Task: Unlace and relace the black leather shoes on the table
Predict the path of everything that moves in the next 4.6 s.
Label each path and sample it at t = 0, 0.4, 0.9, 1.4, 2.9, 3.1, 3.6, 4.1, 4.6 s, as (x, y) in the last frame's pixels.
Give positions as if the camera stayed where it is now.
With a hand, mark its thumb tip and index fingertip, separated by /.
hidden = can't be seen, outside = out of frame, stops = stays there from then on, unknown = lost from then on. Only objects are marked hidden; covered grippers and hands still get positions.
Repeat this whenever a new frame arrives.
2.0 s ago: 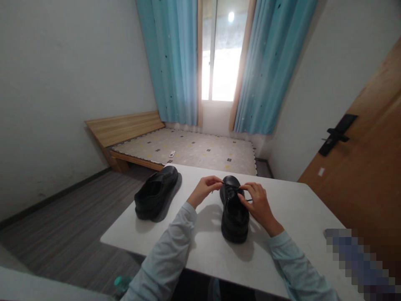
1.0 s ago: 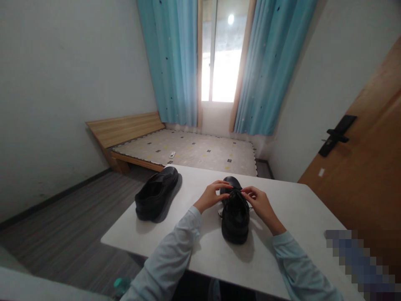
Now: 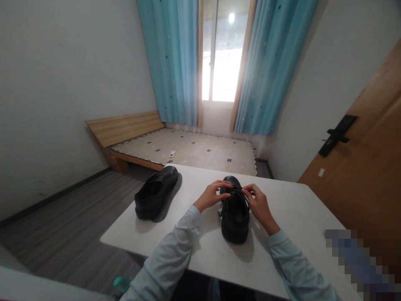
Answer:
left hand: (231, 196)/(233, 188) (228, 193)/(233, 188) (228, 193)/(233, 188) (228, 192)/(233, 188) (226, 191)/(233, 188) stops
right hand: (243, 189)/(243, 192) (242, 191)/(242, 190) (242, 192)/(241, 190) (243, 190)/(244, 191) (245, 193)/(248, 195) (248, 192)/(250, 194) (253, 186)/(250, 191) (256, 182)/(253, 190) (257, 182)/(257, 192)

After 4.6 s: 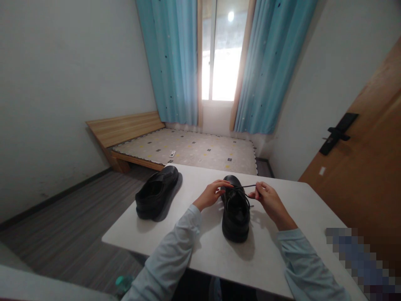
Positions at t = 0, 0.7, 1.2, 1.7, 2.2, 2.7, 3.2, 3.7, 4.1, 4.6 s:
left hand: (225, 192)/(234, 187) (225, 192)/(233, 188) (226, 192)/(233, 187) (229, 192)/(233, 187) (230, 189)/(229, 188) (228, 188)/(227, 188) stops
right hand: (257, 182)/(257, 191) (245, 194)/(248, 199) (255, 189)/(257, 193) (247, 190)/(246, 181) (237, 198)/(235, 184) stops

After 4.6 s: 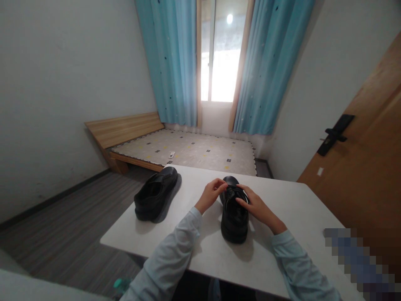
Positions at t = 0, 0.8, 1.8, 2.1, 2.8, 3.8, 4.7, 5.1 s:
left hand: (228, 186)/(227, 186) (228, 188)/(225, 190) (227, 188)/(226, 189) (226, 189)/(225, 189) (219, 184)/(220, 184) (213, 175)/(216, 180) (226, 190)/(227, 187) (227, 191)/(227, 187)
right hand: (237, 198)/(235, 186) (237, 199)/(236, 186) (237, 199)/(236, 186) (237, 198)/(235, 186) (237, 199)/(235, 186) (238, 198)/(237, 186) (243, 190)/(241, 190) (241, 190)/(242, 191)

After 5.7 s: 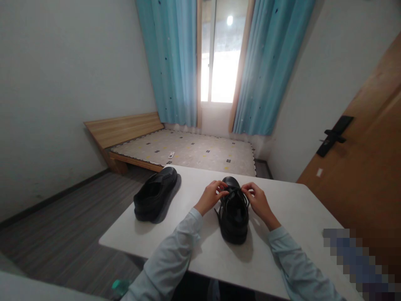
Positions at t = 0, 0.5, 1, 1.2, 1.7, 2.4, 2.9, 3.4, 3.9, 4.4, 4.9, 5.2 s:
black shoelace: (234, 191) (234, 190) (235, 190) (236, 190) (238, 188) (239, 190) (242, 189) (243, 189) (243, 189) (244, 190) (244, 186) (245, 194)
right hand: (242, 188)/(242, 190) (244, 192)/(241, 187) (243, 190)/(242, 189) (242, 189)/(244, 191) (247, 186)/(247, 188) (244, 191)/(243, 193) (252, 186)/(254, 187) (263, 182)/(263, 182) (265, 180)/(266, 181) (264, 181)/(265, 182) (263, 183)/(263, 184) (253, 186)/(253, 184)

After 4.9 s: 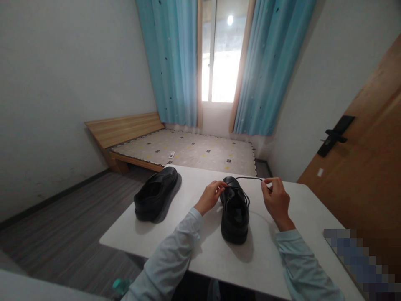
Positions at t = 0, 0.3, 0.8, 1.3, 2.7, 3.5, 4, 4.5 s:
black shoelace: (244, 186) (245, 194) (239, 190) (238, 190) (236, 188) stops
right hand: (263, 183)/(264, 183) (253, 186)/(253, 184) (237, 197)/(236, 187) stops

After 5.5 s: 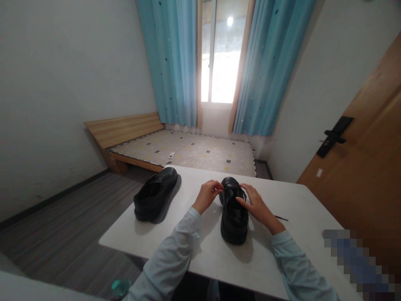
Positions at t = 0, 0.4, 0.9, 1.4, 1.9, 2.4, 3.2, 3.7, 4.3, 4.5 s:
black shoelace: (234, 189) (233, 188) (232, 188) (231, 188) (231, 187) (233, 186) (242, 195) (244, 195) (255, 192) (256, 193)
left hand: (222, 190)/(224, 190) (220, 190)/(222, 190) (219, 182)/(217, 182) (217, 179)/(216, 179) (216, 178)/(216, 178) (220, 181)/(218, 179) (231, 195)/(232, 190) (226, 191)/(227, 189) (224, 188)/(227, 185) (224, 189)/(227, 185)
right hand: (237, 197)/(238, 185) (237, 197)/(238, 186) (238, 198)/(239, 186) (239, 198)/(239, 186) (239, 198)/(239, 186) (239, 197)/(238, 185) (242, 195)/(238, 193) (241, 195)/(238, 193) (264, 181)/(264, 181) (268, 180)/(268, 179)

